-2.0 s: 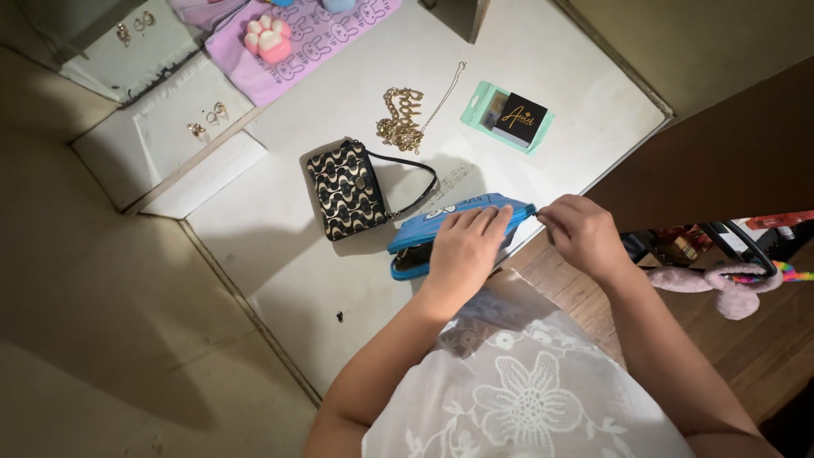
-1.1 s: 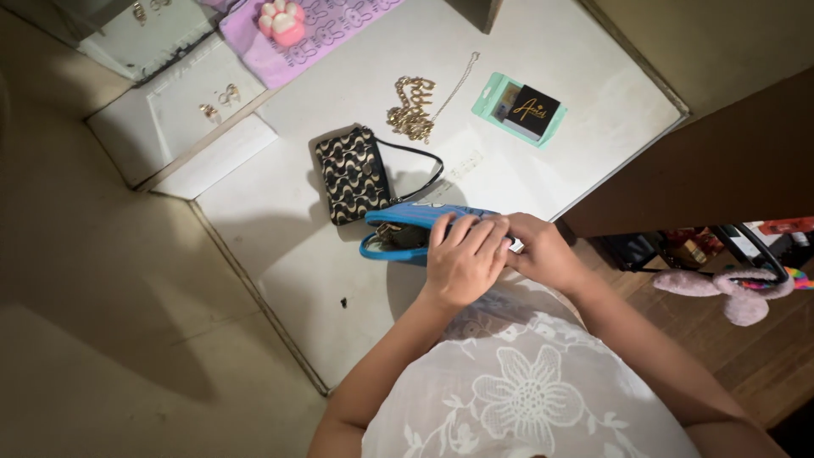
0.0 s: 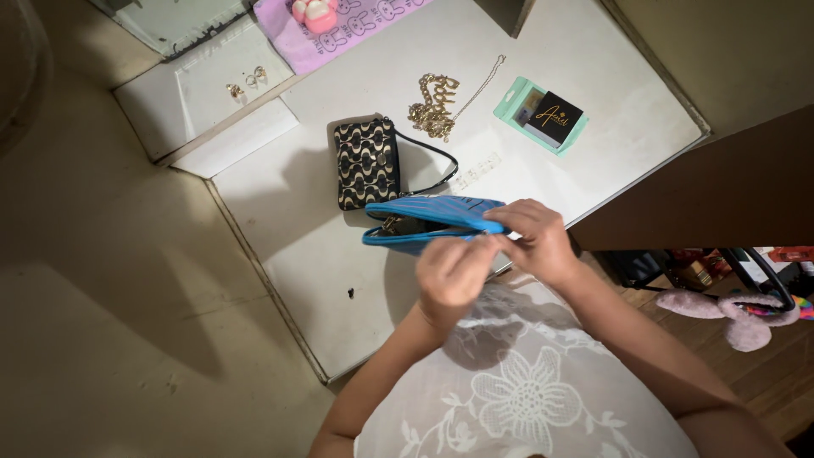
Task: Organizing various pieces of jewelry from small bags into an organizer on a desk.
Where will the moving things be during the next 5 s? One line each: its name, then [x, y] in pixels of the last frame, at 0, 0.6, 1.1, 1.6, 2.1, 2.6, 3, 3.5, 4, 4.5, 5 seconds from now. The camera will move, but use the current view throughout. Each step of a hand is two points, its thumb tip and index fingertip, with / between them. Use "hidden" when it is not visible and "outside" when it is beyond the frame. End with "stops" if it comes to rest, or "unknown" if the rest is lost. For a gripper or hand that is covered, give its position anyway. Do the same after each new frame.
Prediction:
blue striped zip pouch: [435, 223] [452, 228] [448, 224] [448, 225] [305, 224] [233, 192] [243, 204] stops
black box sleeve with gold lettering: [555, 117] [555, 117] [555, 117] [555, 117] [555, 117] [555, 117] [551, 119] [513, 156] [505, 160] [518, 161] [558, 134]
white jewelry box tray: hidden hidden hidden hidden hidden hidden hidden hidden [487, 183] [496, 184] [502, 174]
left hand: [491, 244]/[492, 238] [431, 225]/[428, 222] [389, 227]/[385, 226] [425, 249]/[408, 214] [288, 234]/[271, 234] [252, 175]/[216, 153] [442, 205]/[436, 180] [514, 194]/[476, 142] [514, 186]/[477, 137] [495, 171]/[482, 149] [490, 173]/[480, 158]
right hand: [492, 238]/[489, 217] [516, 235]/[513, 217] [478, 230]/[484, 213] [480, 243]/[476, 221] [423, 197]/[419, 177] [469, 194]/[471, 175] [542, 147]/[575, 95] [501, 182]/[532, 132] [532, 154]/[530, 147] [547, 153]/[541, 156] [585, 130]/[585, 134]

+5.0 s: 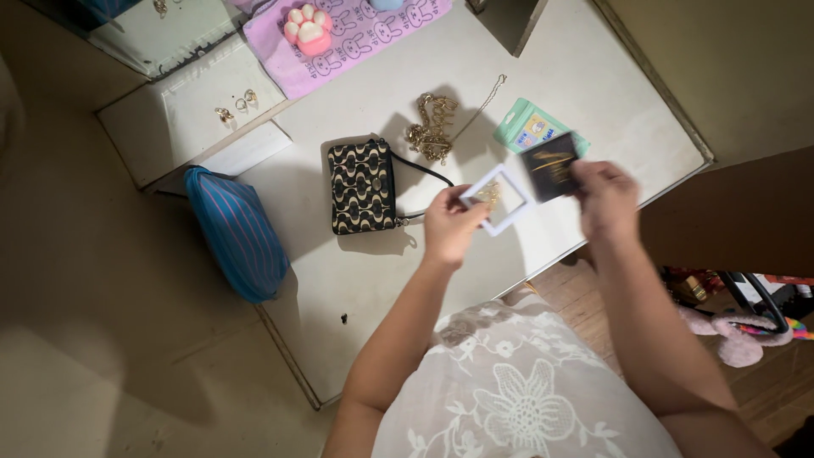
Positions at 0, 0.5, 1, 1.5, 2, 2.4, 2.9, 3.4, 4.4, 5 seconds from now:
thin chain with clasp: [480, 108] [480, 108] [480, 108] [480, 108] [480, 108] [469, 119] [491, 114] [531, 143] [513, 199] [515, 201]
left hand: [484, 207]/[473, 190] [491, 200]/[477, 186] [495, 188]/[484, 185] [497, 185]/[484, 176] [496, 195]/[488, 180] [468, 184]/[464, 170] [499, 117]/[503, 108] [493, 152]/[522, 125] [501, 209]/[499, 197] [494, 220]/[503, 196]
right hand: [579, 164]/[579, 169] [589, 161]/[588, 161] [576, 160]/[577, 155] [578, 150]/[579, 143] [497, 104]/[490, 94] [496, 103]/[486, 85] [500, 86]/[495, 80] [567, 127]/[552, 119] [545, 181]/[540, 185] [549, 177]/[543, 179]

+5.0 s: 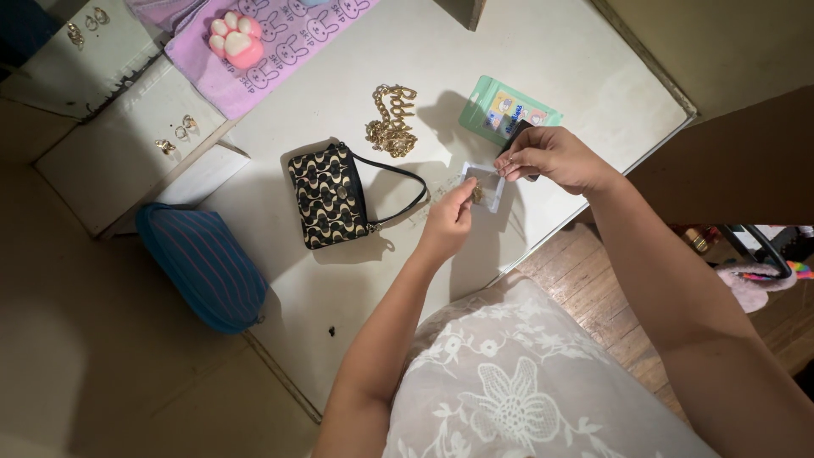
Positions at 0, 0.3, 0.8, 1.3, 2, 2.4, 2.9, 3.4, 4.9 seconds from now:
black box sleeve with gold lettering: [519, 136] [519, 136] [519, 136] [519, 136] [519, 136] [519, 136] [519, 136] [519, 136] [540, 153]
left hand: [466, 205]/[473, 180] [459, 195]/[463, 174] [486, 187]/[488, 176] [492, 192]/[495, 185] [489, 192]/[494, 183] [487, 194]/[488, 184] [482, 186]/[485, 176] [465, 171]/[474, 165] [486, 207]/[469, 154]
right hand: [513, 155]/[508, 157] [512, 155]/[508, 159] [514, 160]/[505, 162] [520, 158]/[514, 163] [524, 152]/[518, 153] [523, 150]/[518, 152] [513, 158]/[509, 161] [487, 172]/[486, 171] [517, 178]/[551, 134]

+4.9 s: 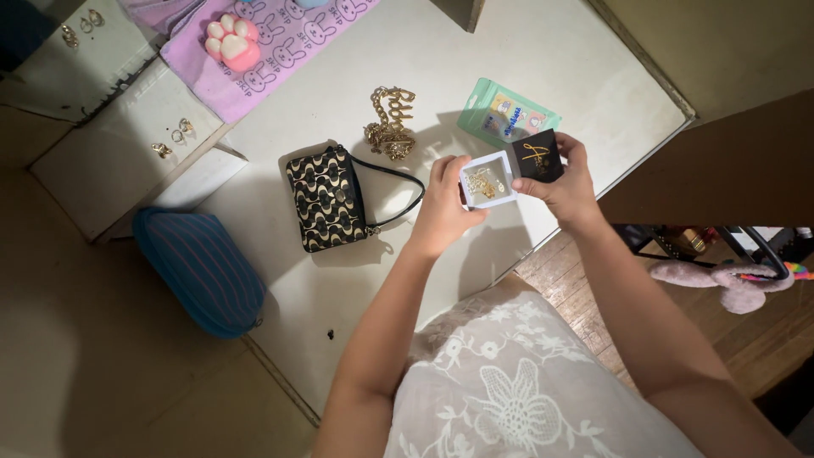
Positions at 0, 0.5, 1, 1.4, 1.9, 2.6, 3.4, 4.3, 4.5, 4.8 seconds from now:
black and gold patterned wristlet: [327, 198] [327, 198] [327, 198] [327, 198] [327, 198] [325, 215] [345, 244] [362, 260] [365, 263] [368, 269]
black box sleeve with gold lettering: [537, 156] [531, 164] [520, 170] [484, 179] [453, 195] [432, 197] [432, 210] stops
chunky gold nameplate necklace: [390, 123] [390, 123] [390, 123] [390, 123] [390, 123] [390, 123] [376, 147] [388, 163] [396, 168] [395, 222]
left hand: [483, 210]/[466, 158] [484, 202]/[463, 148] [495, 208]/[477, 147] [517, 208]/[446, 154] [406, 206]/[372, 179] [312, 231]/[299, 213] [358, 264]/[329, 232] [352, 313]/[349, 282] [348, 305]/[350, 290] [349, 307]/[353, 293]
right hand: [514, 181]/[548, 137] [537, 166]/[555, 140] [527, 169]/[546, 130] [491, 181]/[511, 140] [468, 197]/[476, 156] [433, 183]/[428, 155] [380, 182]/[379, 164] [401, 160]/[401, 153] [407, 160]/[406, 146] [393, 205]/[393, 201]

